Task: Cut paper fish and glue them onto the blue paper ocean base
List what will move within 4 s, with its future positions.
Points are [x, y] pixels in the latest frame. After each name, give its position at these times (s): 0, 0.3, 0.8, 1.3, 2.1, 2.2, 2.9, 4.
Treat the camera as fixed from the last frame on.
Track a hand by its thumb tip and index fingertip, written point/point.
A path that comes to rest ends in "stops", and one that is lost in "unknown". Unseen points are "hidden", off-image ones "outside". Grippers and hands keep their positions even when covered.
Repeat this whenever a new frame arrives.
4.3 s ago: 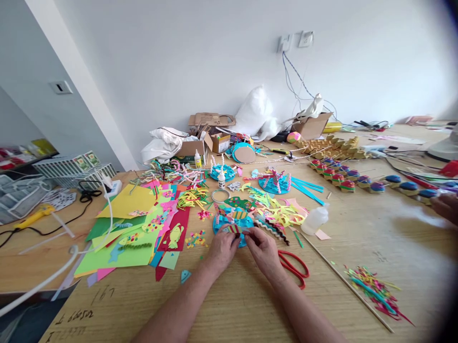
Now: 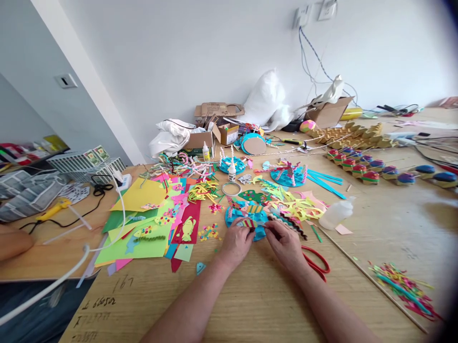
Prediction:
right hand: [265, 228]/[263, 230] [266, 228]/[263, 229] [267, 227]/[264, 229] [266, 229]/[262, 231] [253, 231]/[254, 232] stops

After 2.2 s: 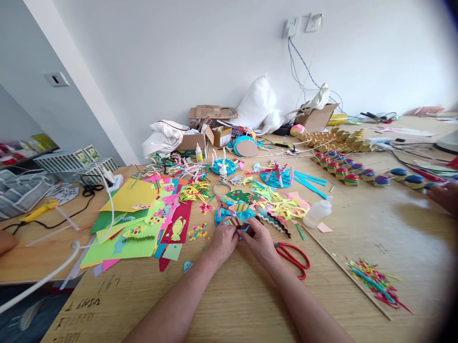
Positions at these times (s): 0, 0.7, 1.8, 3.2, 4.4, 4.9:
right hand: [240, 229]/[239, 229] [240, 229]/[238, 229] [240, 230]/[238, 230] [240, 230]/[240, 231] [263, 218]/[262, 226] [269, 262]/[261, 260]

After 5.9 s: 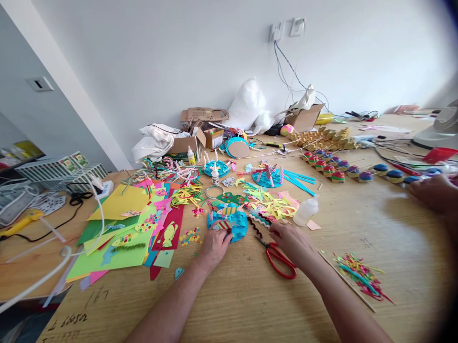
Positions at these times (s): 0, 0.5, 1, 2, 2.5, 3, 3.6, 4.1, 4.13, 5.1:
small paper strip: hidden hidden hidden hidden [263, 216] [258, 218] [256, 218] stops
right hand: [272, 232]/[271, 237] [269, 223]/[268, 222] [262, 222]/[266, 224] [270, 229]/[270, 226] [264, 214]/[273, 226] [261, 219]/[260, 219] [258, 219]/[258, 219] stops

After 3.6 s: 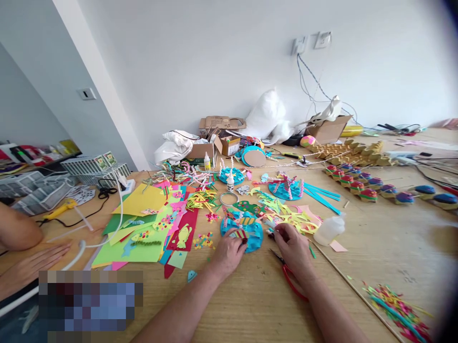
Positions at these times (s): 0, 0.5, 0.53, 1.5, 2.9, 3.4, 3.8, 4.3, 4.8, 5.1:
small paper strip: [273, 230] [271, 227] [271, 227] [270, 228] [265, 229] [260, 234] hidden hidden hidden hidden
right hand: [275, 231]/[275, 232] [272, 229]/[273, 230] [272, 229]/[273, 230] [272, 230]/[271, 231] [268, 234]/[267, 236] [263, 237]/[260, 240] [254, 250]/[244, 250] [254, 252]/[241, 247] [255, 252]/[242, 248] [263, 251]/[252, 255]

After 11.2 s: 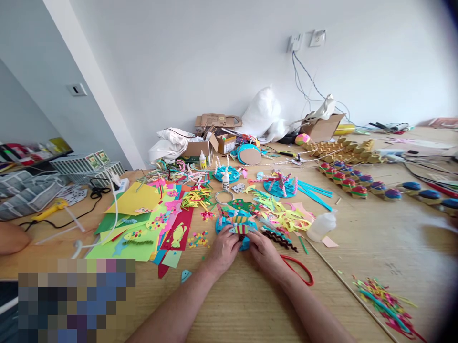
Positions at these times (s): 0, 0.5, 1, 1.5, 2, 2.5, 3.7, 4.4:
right hand: [252, 244]/[235, 237] [254, 241]/[241, 235] [245, 239]/[241, 236] [243, 237]/[240, 238] [246, 239]/[242, 238] [246, 240]/[248, 246] [248, 235]/[246, 232] [237, 227]/[242, 230]

